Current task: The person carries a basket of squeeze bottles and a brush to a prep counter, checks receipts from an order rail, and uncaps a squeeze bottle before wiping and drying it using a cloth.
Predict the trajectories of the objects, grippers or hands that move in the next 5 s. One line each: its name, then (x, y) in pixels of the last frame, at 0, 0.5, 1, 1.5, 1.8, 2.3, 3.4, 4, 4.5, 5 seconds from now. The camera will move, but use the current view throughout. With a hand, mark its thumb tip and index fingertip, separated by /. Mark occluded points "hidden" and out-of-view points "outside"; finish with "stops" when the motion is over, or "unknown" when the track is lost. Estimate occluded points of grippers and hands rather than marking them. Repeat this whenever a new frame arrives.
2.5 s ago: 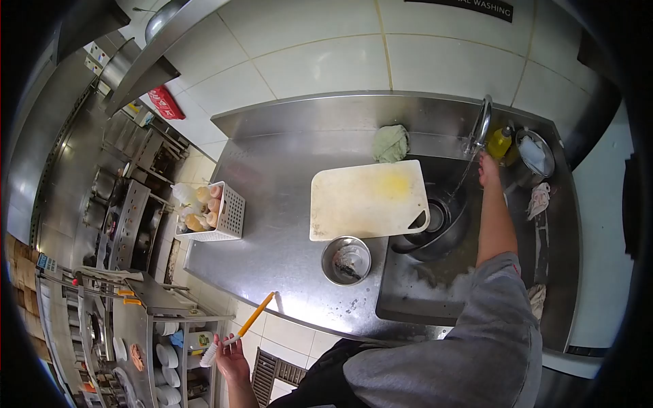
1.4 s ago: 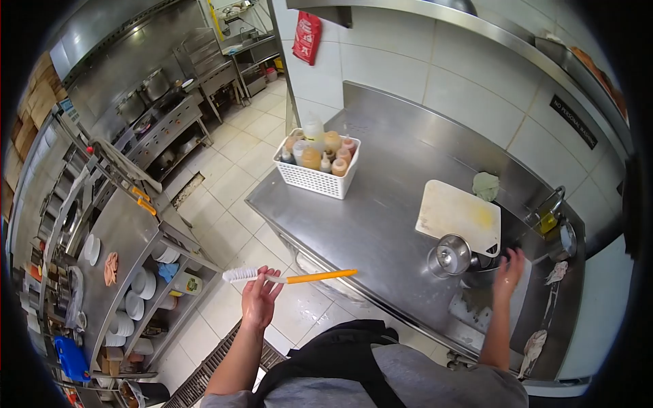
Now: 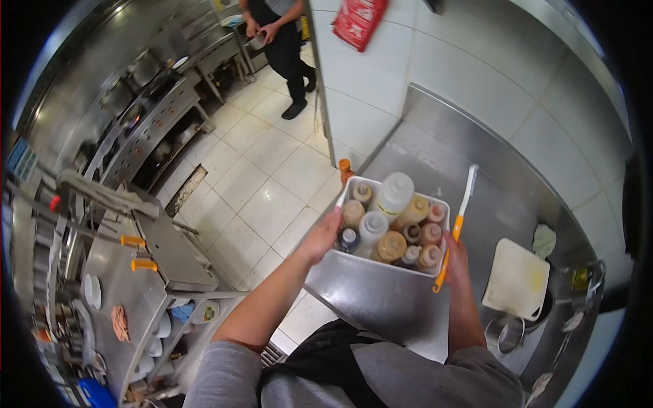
orange-handled bottle brush: (459, 220) (345, 240) (152, 383) outside outside outside hidden hidden hidden outside
white basket of squeeze bottles: (391, 227) (271, 309) outside outside outside outside hidden hidden hidden hidden
large translucent squeeze bottle: (393, 198) (224, 306) outside outside outside hidden hidden hidden hidden hidden
translucent nozzle cap: (397, 187) (204, 307) outside outside hidden hidden hidden hidden hidden hidden
left hand: (337, 206)/(345, 213) (207, 343)/(224, 346) outside outside outside unknown
right hand: (448, 231)/(441, 235) (344, 270)/(340, 269) (166, 395)/(169, 394) outside outside outside unknown

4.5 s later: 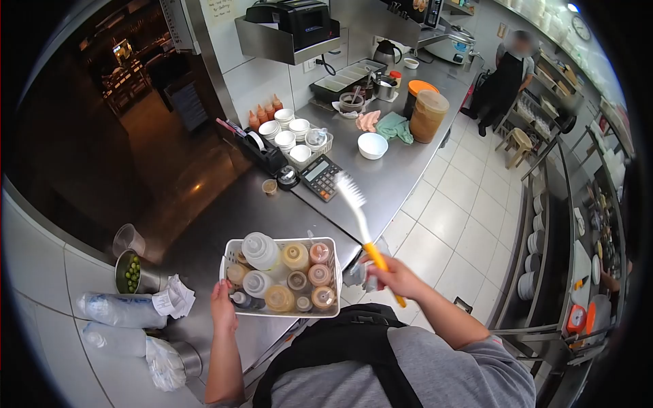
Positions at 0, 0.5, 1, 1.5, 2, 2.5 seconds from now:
orange-handled bottle brush: (368, 245) (457, 291) (504, 185) (393, 158) (146, 266) (155, 233)
white basket of squeeze bottles: (281, 276) (262, 258) stops
large translucent squeeze bottle: (262, 253) (245, 233) stops
translucent nozzle cap: (256, 246) (237, 223) stops
left hand: (221, 280)/(229, 288) (199, 256)/(197, 253) (199, 277)/(189, 271) (275, 254)/(262, 238) (151, 270)/(165, 262) (162, 238)/(157, 236)
right hand: (370, 268)/(363, 263) (454, 297)/(458, 300) (487, 205)/(487, 208) (403, 191)/(400, 187) (320, 277)/(289, 248) (426, 256)/(430, 243)

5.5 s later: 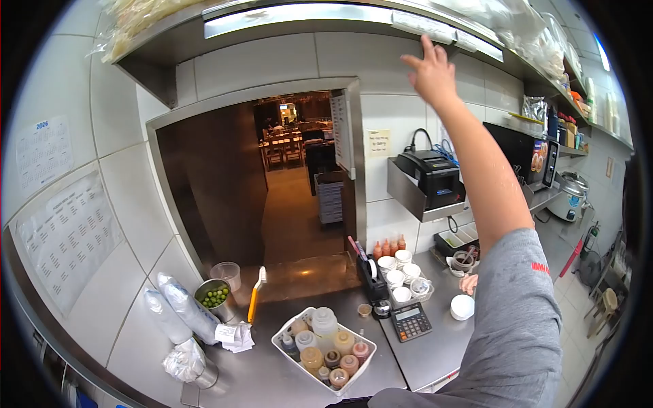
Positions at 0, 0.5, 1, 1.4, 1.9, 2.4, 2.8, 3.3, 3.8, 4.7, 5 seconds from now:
bunch of white paper receipts: (420, 26) (399, 74) (358, 161) (314, 249) (283, 364) (279, 365) (274, 367) (260, 347) (237, 335) stops

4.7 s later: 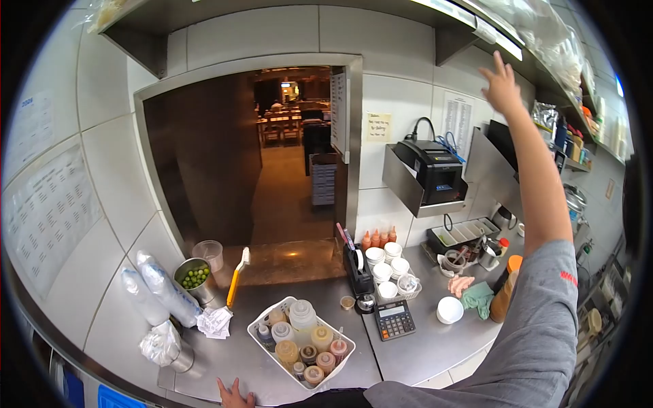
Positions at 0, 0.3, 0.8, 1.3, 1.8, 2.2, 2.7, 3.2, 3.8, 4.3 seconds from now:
large translucent squeeze bottle: (303, 321) (303, 321) (303, 321) (303, 321) (303, 321) (290, 316) (246, 324) (264, 350) (383, 361) (498, 301)
translucent nozzle cap: (301, 310) (301, 310) (301, 310) (301, 310) (301, 310) (286, 303) (198, 309) (225, 345) (256, 378) (292, 392)
small curled white receipt: (487, 31) (479, 27) outside hidden hidden hidden hidden hidden hidden hidden
left hand: (251, 395)/(234, 379) (252, 405)/(234, 391) (243, 406)/(222, 391) (229, 387)/(218, 371) (270, 330)/(267, 309) (286, 318)/(277, 290) (200, 311)/(201, 296) (198, 321)/(212, 310) (240, 375)/(266, 368) (290, 392)/(299, 388)
right hand: (485, 91)/(479, 68) (480, 53)/(476, 36) (288, 20)/outside (268, 199)/(261, 180) (312, 333)/(322, 312) (286, 325)/(294, 296) (268, 350)/(255, 307) (301, 379)/(299, 348) (428, 387)/(417, 368) (502, 312)/(515, 293)

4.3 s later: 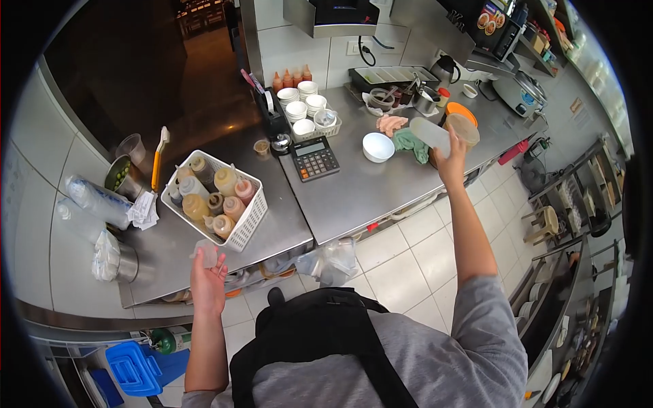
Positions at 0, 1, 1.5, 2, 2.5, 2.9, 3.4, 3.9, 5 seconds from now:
large translucent squeeze bottle: (433, 136) (417, 167) (331, 188) (325, 190) (338, 196) (355, 190) (371, 189) (336, 202) (343, 195)
translucent nozzle cap: (205, 253) (244, 263) (222, 261) (253, 241) (259, 223) stops
mint green cloth: (411, 144) (401, 180) (318, 207) stops
left hand: (193, 250)/(208, 246) (251, 272)/(236, 237) (226, 270)/(218, 233) (253, 252)/(246, 229) (240, 262)/(233, 242) (245, 302)/(251, 291) (244, 311)/(245, 298) (234, 290)/(237, 277) (289, 224)/(295, 199)
right hand: (438, 149)/(451, 127) (421, 150)/(425, 131) (338, 181)/(341, 148) (324, 189)/(329, 153) (325, 205)/(348, 171) (345, 200)/(384, 172) (339, 195)/(359, 173) (319, 202)/(347, 182) (319, 214)/(345, 182)

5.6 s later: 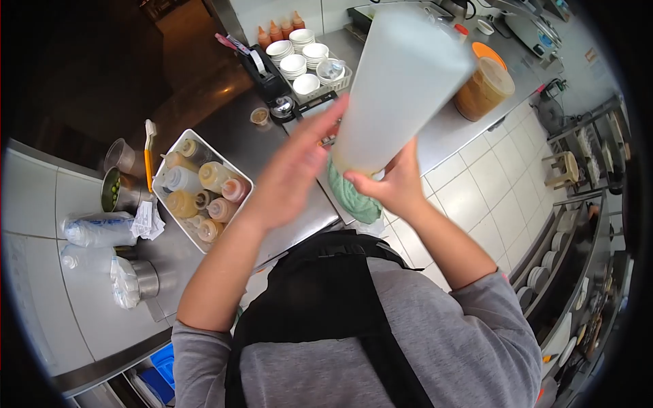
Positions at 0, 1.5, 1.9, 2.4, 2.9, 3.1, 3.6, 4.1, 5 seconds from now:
large translucent squeeze bottle: (393, 92) (342, 155) (337, 148) (336, 152) (340, 161) (404, 122) (385, 118) (384, 145) (372, 154)
left hand: (326, 152)/(340, 113) (270, 145)/(318, 94) (276, 128)/(319, 120) (268, 130)/(310, 108) (279, 131)/(324, 119) (210, 129)/(305, 70) (227, 135)/(318, 84) (233, 118)/(324, 86) (300, 133)/(343, 106)
right hand: (346, 187)/(384, 115) (328, 190)/(374, 103) (331, 205)/(373, 139) (337, 207)/(371, 152) (339, 206)/(369, 156) (338, 170)/(393, 88) (340, 158)/(413, 79) (332, 177)/(368, 116) (337, 187)/(380, 130)

